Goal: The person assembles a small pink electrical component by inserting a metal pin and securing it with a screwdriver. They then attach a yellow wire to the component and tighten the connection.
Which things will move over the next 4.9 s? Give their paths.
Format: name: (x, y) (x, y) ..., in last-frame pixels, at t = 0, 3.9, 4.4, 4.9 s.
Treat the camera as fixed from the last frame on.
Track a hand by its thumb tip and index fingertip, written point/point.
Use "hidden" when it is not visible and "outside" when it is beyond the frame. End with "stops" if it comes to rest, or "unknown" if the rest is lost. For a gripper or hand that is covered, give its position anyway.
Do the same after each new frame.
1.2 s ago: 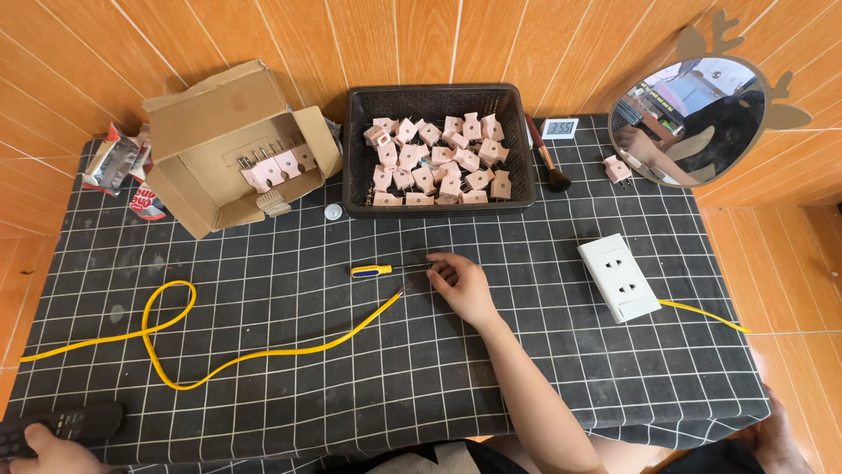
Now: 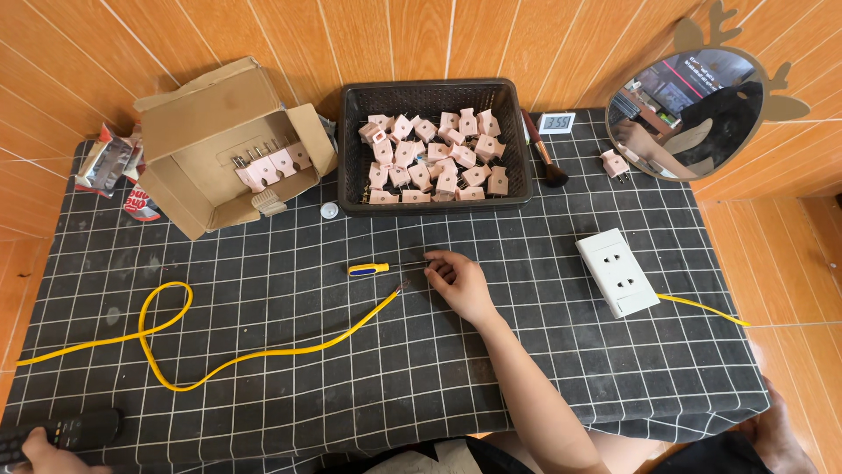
pink electrical plug: hidden (379, 128) (420, 207) (441, 256)
right hand: (427, 272)/(424, 257) (379, 143)/(386, 120) (418, 218)/(426, 195) (439, 264)/(441, 244)

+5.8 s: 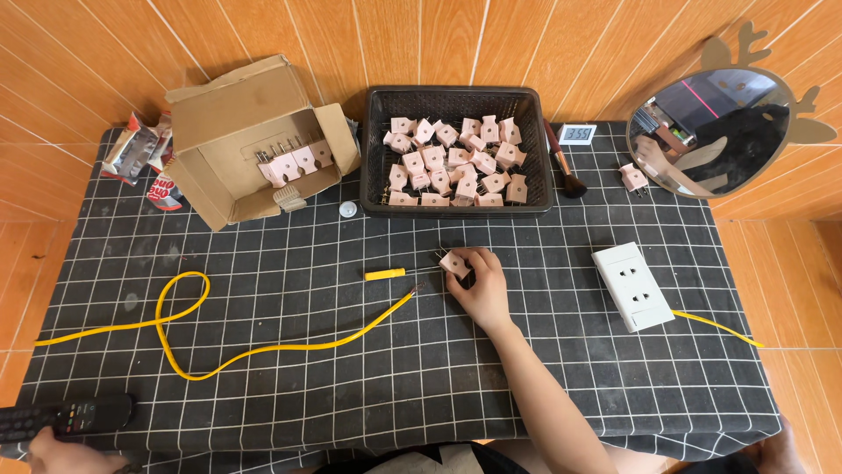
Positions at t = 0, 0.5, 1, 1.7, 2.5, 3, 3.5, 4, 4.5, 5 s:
pink electrical plug: (455, 265) (457, 263) (456, 265) (455, 265) (455, 266) (456, 267) (455, 265) (470, 254) stops
left hand: (110, 444)/(42, 425) (40, 425)/(51, 417) (38, 426)/(52, 414) (41, 434)/(45, 426) (93, 426)/(36, 428) (54, 425)/(50, 415) (36, 423)/(40, 422) stops
right hand: (452, 274)/(453, 254) (453, 274)/(455, 254) (452, 274)/(454, 255) (452, 275)/(454, 255) (452, 275)/(454, 256) (452, 275)/(455, 256) (452, 274)/(454, 254) (474, 258)/(473, 246) stops

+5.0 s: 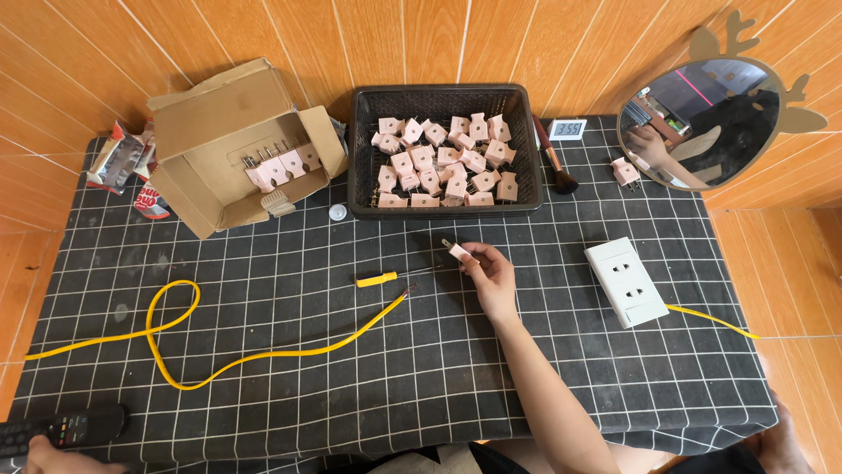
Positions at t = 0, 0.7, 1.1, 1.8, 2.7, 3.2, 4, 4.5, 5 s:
left hand: (27, 439)/(32, 434) (25, 421)/(44, 440) (30, 415)/(50, 434) (31, 409)/(9, 424) (31, 408)/outside (30, 410)/outside (23, 430)/outside (31, 425)/outside (51, 407)/outside

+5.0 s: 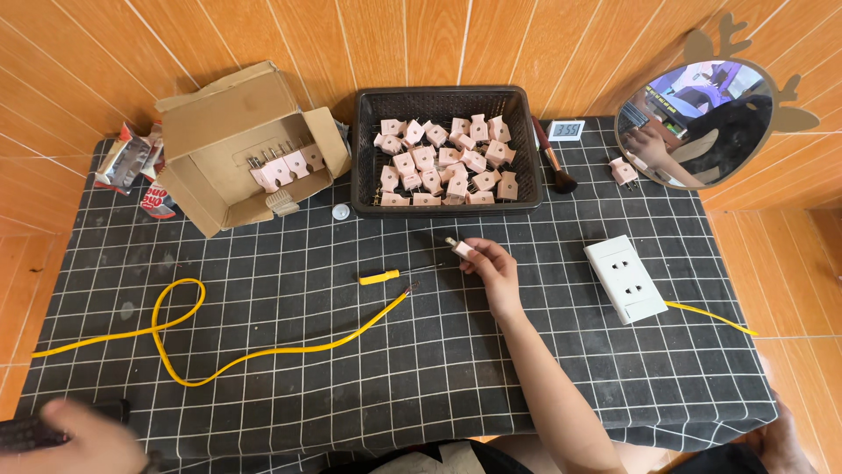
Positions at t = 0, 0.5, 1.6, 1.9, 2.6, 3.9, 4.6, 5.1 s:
yellow-handled screwdriver: (391, 275) (391, 273) (392, 272) (392, 272) (392, 272) (409, 271) stops
left hand: (52, 409)/outside (373, 307)/(384, 293) (128, 381)/(84, 391) (123, 385)/(68, 390) (126, 369)/(52, 383) (411, 279)/(413, 265) (413, 279)/(421, 269) (406, 279)/(421, 270)
right hand: (471, 251)/(464, 244) (488, 241)/(471, 239) (482, 245)/(474, 246) (481, 245)/(473, 245) (479, 244)/(472, 244) (481, 258)/(468, 236) (491, 246)/(468, 231) (479, 251)/(467, 232)

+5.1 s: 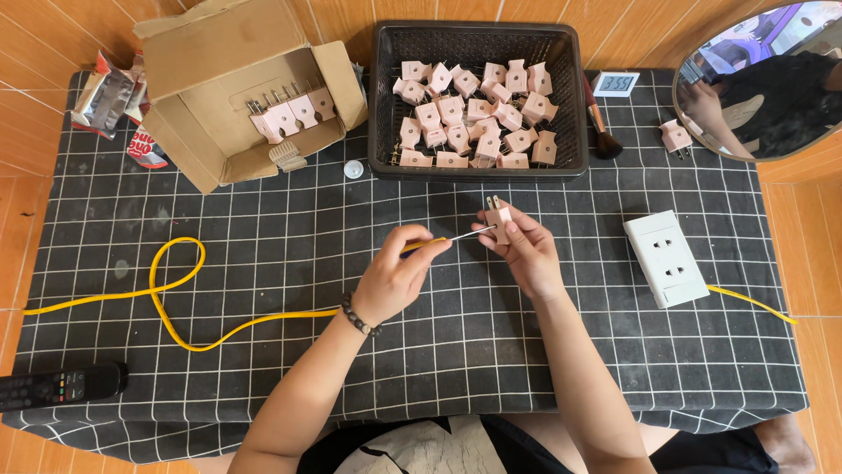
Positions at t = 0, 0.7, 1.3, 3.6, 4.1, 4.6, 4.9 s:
left hand: (428, 254)/(447, 245) (417, 229)/(427, 226) (430, 249)/(434, 220) (429, 248)/(434, 235) stops

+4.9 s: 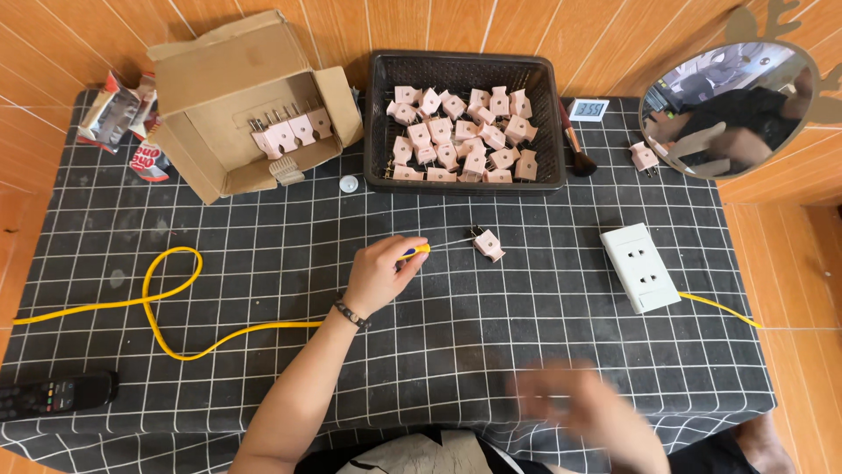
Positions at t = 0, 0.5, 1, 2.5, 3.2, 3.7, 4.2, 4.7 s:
pink electrical plug: (488, 245) (469, 239) (471, 221) (474, 220) (471, 228) stops
left hand: (426, 256)/(426, 243) (421, 251)/(424, 238) (422, 251)/(422, 237) (416, 249)/(424, 236) (398, 236)/(408, 237) (409, 243)/(413, 229) (408, 245)/(414, 230) (405, 241)/(409, 236)
right hand: (520, 407)/(512, 400) (459, 252)/(477, 229) (484, 223)/(461, 210) (477, 229)/(472, 206) (473, 240)/(472, 213) stops

